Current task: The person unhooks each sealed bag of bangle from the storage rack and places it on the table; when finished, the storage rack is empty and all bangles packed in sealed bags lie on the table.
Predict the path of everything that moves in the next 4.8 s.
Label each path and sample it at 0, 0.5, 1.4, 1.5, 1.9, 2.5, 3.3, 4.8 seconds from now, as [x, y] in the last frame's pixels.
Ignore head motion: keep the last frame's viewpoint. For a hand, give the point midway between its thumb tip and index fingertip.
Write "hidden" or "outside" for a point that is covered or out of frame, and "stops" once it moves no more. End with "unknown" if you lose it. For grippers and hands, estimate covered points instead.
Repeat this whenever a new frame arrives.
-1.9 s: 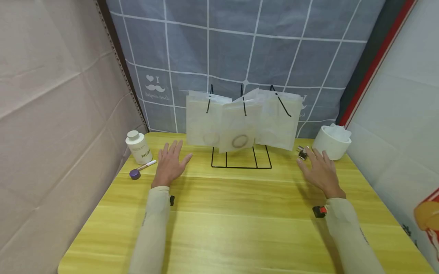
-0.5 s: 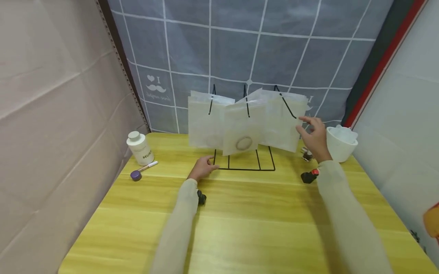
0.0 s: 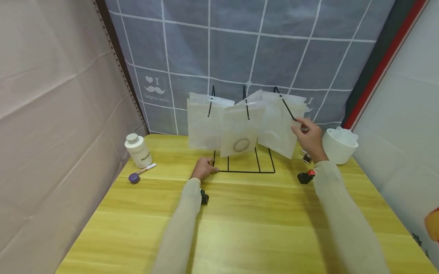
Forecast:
sealed bag with pink bangle: [281, 126] [280, 127] [288, 145] [289, 146] [305, 157] [364, 215] [361, 216] [381, 219]
right hand: [295, 121] [292, 122] [303, 140] [305, 141] [325, 152] [375, 196] [374, 205] [291, 120]

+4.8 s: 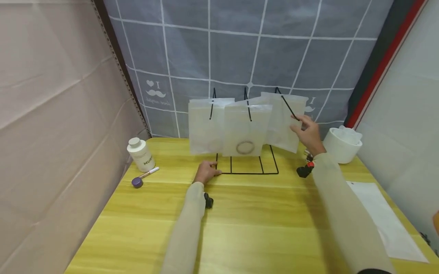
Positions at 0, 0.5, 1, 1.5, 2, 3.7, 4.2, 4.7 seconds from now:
sealed bag with mauve bangle: [283, 122] [285, 124] [295, 139] [304, 148] [327, 159] hidden [334, 212] [334, 212]
right hand: [293, 120] [294, 123] [304, 135] [314, 145] [340, 160] unknown

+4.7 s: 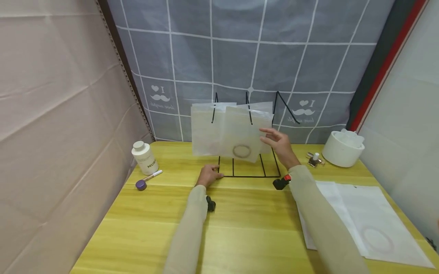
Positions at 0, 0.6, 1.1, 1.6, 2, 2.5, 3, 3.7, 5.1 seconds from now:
sealed bag with brown bangle: [246, 134] [249, 136] [252, 144] [258, 154] [271, 183] [282, 210] stops
sealed bag with blue bangle: [261, 107] [261, 107] [261, 107] [261, 107] [261, 107] [261, 107] [261, 107] [261, 107] [254, 129]
right hand: [261, 134] [260, 134] [265, 142] [272, 152] [286, 175] [290, 198] [289, 200] [289, 196] [262, 129]

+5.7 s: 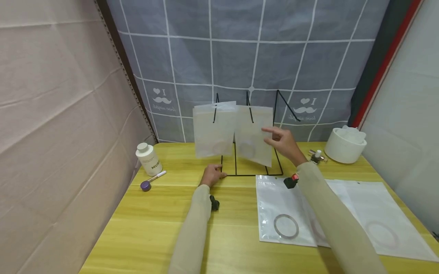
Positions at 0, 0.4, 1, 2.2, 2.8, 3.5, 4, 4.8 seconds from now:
sealed bag with blue bangle: [254, 135] [258, 142] [264, 155] [242, 209] stops
left hand: [225, 170] [225, 170] [225, 170] [225, 170] [224, 171] [224, 171] [219, 162] [200, 124]
right hand: [263, 134] [268, 138] [275, 152] [251, 200] [267, 179] [281, 170] stops

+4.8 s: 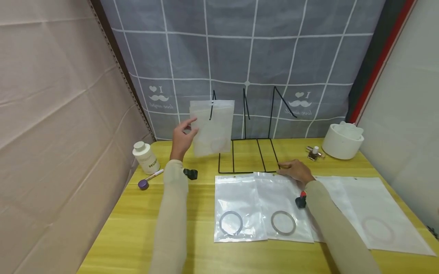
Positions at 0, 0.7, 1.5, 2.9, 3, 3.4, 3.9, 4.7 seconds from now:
sealed bag with pale pink bangle: [211, 129] [213, 131] [209, 148] [197, 208] [196, 207] [197, 207] stops
left hand: [196, 123] [201, 125] [197, 139] [188, 193] [188, 193] [190, 196] [190, 197] [201, 128]

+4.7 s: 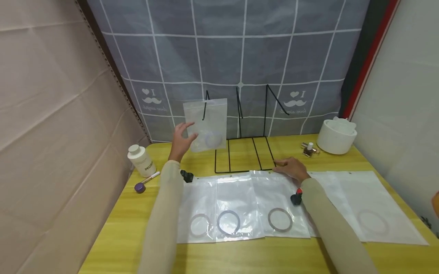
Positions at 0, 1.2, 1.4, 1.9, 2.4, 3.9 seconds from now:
sealed bag with purple bangle: [206, 126] [206, 135] [205, 138] [206, 149] [194, 164] [166, 213]
left hand: [195, 128] [195, 128] [194, 130] [189, 139] [174, 152] [153, 204]

